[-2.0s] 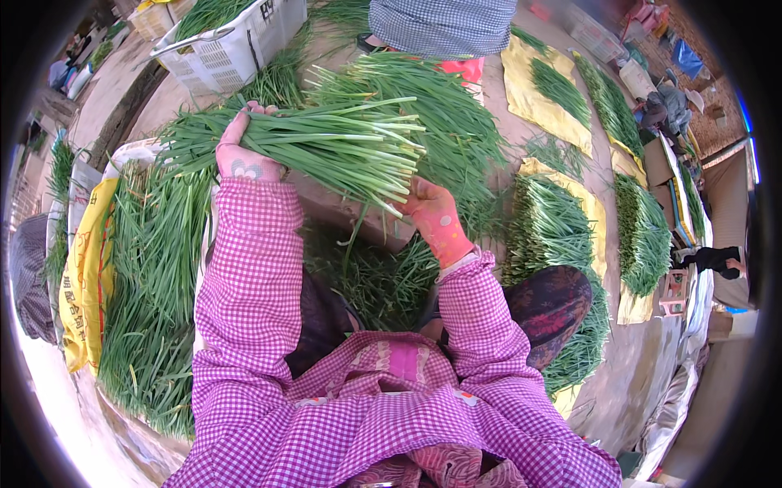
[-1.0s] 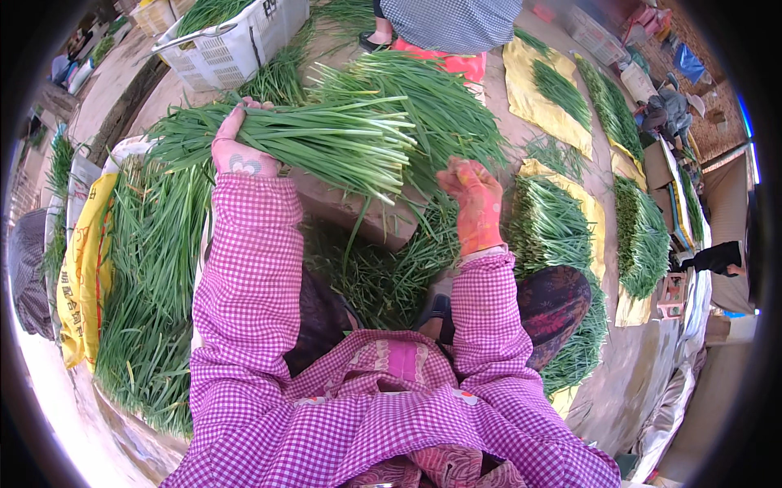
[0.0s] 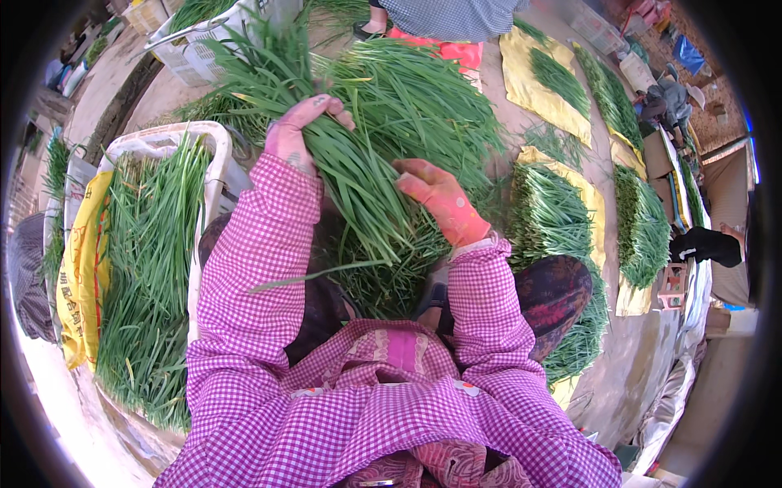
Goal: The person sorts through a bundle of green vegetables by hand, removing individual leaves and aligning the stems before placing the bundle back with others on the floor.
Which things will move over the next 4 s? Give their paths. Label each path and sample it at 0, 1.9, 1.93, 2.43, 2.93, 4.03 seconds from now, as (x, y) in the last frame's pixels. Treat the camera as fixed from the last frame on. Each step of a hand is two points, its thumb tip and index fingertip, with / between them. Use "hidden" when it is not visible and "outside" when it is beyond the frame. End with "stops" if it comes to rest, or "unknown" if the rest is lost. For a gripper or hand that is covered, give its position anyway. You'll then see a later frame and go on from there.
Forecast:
bundle of green garlic chives: (328, 144) (278, 118) (279, 117) (279, 126) stops
left hand: (323, 102)/(332, 91) (198, 107)/(212, 98) (200, 107)/(213, 97) (205, 101)/(215, 86) (218, 95)/(227, 78) (208, 100)/(217, 87)
right hand: (400, 181)/(396, 167) (420, 199)/(425, 169) (417, 187)/(423, 157) (459, 147)/(457, 143) (464, 167)/(474, 167) (446, 208)/(449, 199)

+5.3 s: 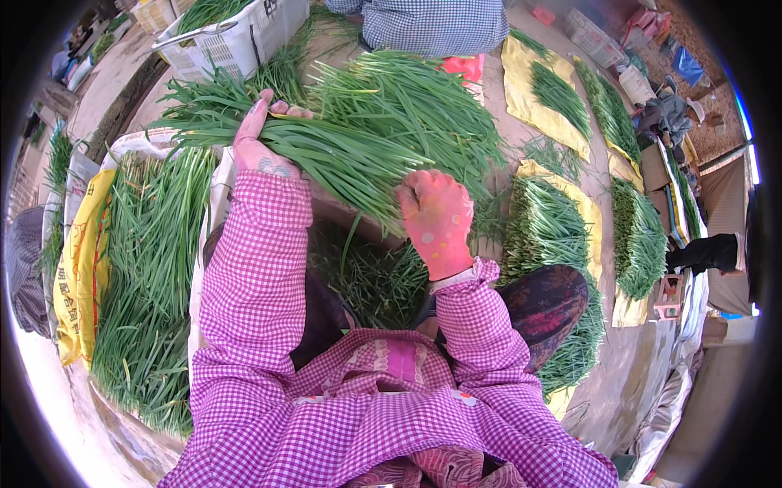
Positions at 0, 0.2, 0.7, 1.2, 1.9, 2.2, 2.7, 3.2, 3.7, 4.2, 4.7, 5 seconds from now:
bundle of green garlic chives: (299, 144) (284, 136) (323, 146) (310, 148) (359, 155) (368, 182) (324, 155) (288, 137) (296, 140) (287, 133) (293, 136) (306, 142)
left hand: (259, 103)/(266, 93) (231, 103)/(237, 94) (318, 115)/(320, 102) (283, 101)/(289, 87) (357, 122)/(369, 113) (369, 131)/(392, 115) (309, 105)/(317, 94) (240, 107)/(244, 108) (251, 110)/(253, 113) (236, 113)/(243, 113) (242, 114)/(256, 111) (254, 116)/(266, 113)
right hand: (408, 188)/(417, 183) (455, 203)/(464, 199) (376, 194)/(411, 137) (493, 167)/(480, 166) (378, 217)/(381, 190) (388, 225)/(373, 209) (408, 213)/(394, 193) (458, 208)/(453, 196) (386, 195)/(376, 186) (449, 171)/(449, 163) (466, 169)/(461, 167) (413, 177)/(413, 166)

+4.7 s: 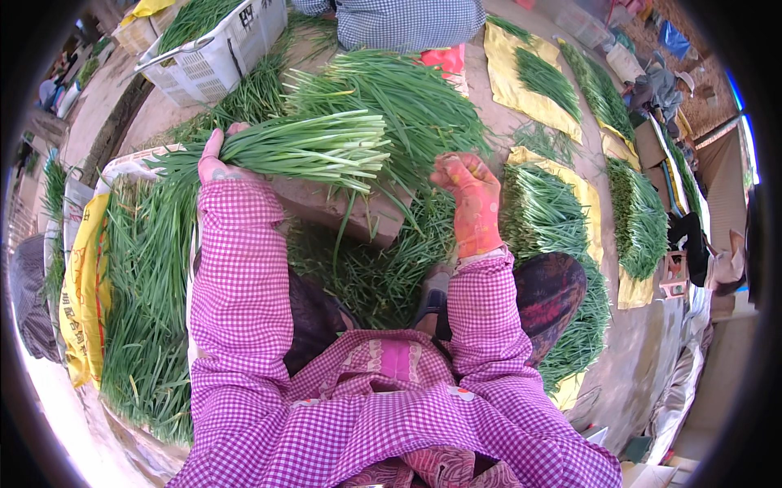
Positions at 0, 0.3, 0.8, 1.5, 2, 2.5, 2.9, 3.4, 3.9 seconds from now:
bundle of green garlic chives: (271, 146) (284, 150) (290, 150) (375, 186) (380, 181) (379, 183) stops
left hand: (220, 130)/(233, 126) (231, 130)/(243, 127) (280, 121)/(280, 106) (403, 205)/(404, 194) (402, 192)/(412, 188) (409, 189)/(415, 192) (410, 193)/(417, 192) (405, 201)/(411, 201) (403, 198)/(405, 203)
right hand: (444, 162)/(440, 160) (390, 176)/(390, 164) (418, 174)/(434, 139) (414, 176)/(422, 171) (474, 160)/(471, 164) (454, 167)/(453, 168) (449, 175)/(446, 173) (466, 170)/(463, 165) (495, 169)/(498, 151)

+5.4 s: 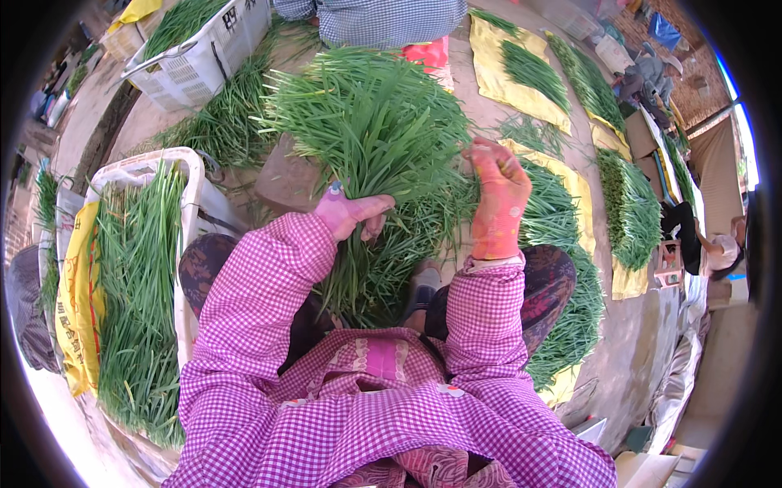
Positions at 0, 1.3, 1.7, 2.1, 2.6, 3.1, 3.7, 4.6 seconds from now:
bundle of green garlic chives: (364, 189) (374, 166) (384, 180) (398, 194) (393, 189) (413, 189) (440, 203) (454, 187)
left hand: (386, 202)/(389, 202) (355, 160)/(349, 133) (377, 197)/(392, 163) (405, 228)/(434, 202) (411, 219)/(423, 204) (430, 201)/(434, 193) (460, 224)/(457, 223) (472, 200)/(471, 191)
right hand: (468, 156)/(468, 155) (360, 212)/(367, 187) (381, 226)/(364, 205) (379, 268)/(381, 228) (437, 164)/(448, 153) (513, 170)/(509, 160) (456, 185)/(465, 173) (544, 161)/(541, 164)

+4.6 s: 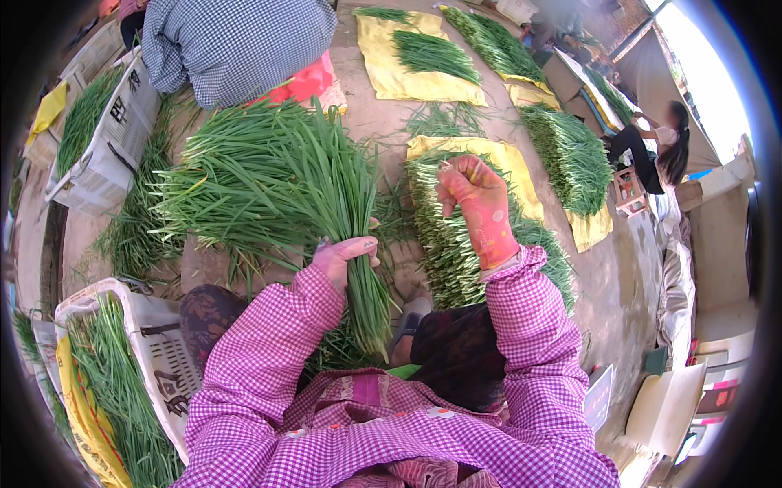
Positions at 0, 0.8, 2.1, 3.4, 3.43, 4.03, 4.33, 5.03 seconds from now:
bundle of green garlic chives: (352, 232) (359, 231) (334, 212) (330, 229) (330, 229) (338, 236) stops
left hand: (372, 241)/(374, 227) (378, 252)/(377, 242) (352, 225)/(353, 235) (346, 250)/(361, 236) (347, 250)/(361, 235) (361, 248)/(357, 240) (348, 242)/(345, 238) (350, 244)/(341, 239)
right hand: (435, 176)/(435, 179) (385, 223)/(385, 200) (371, 197)/(377, 190) (366, 209)/(366, 191) (371, 204)/(369, 188) (347, 216)/(365, 201) (360, 224)/(364, 224) (416, 163)/(413, 158)

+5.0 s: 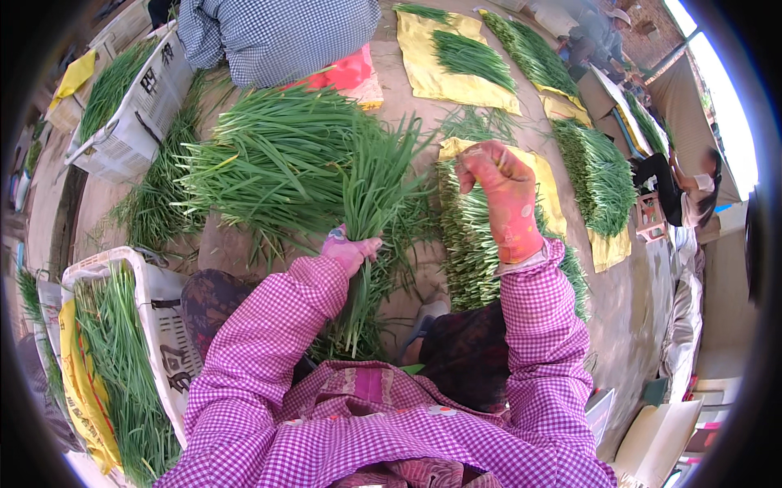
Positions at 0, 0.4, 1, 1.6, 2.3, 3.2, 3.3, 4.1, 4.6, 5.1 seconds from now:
bundle of green garlic chives: (367, 226) (330, 206) (339, 212) (344, 225) (357, 232) (357, 227) (360, 225) (374, 235) (369, 233) (375, 239)
left hand: (378, 238)/(369, 231) (352, 202)/(342, 191) (347, 217)/(364, 184) (351, 221)/(367, 198) (365, 235)/(386, 232) (377, 241)/(382, 229) (379, 245)/(383, 230) (389, 256)/(391, 228) (386, 246)/(391, 233) (393, 258)/(385, 234)
right hand: (459, 164)/(455, 159) (355, 282)/(376, 216) (369, 278)/(360, 267) (399, 212)/(392, 199) (392, 228)/(382, 210) (390, 216)/(400, 212) (377, 230)/(389, 224) (415, 187)/(423, 177) (445, 161)/(443, 153) (388, 214)/(392, 185)

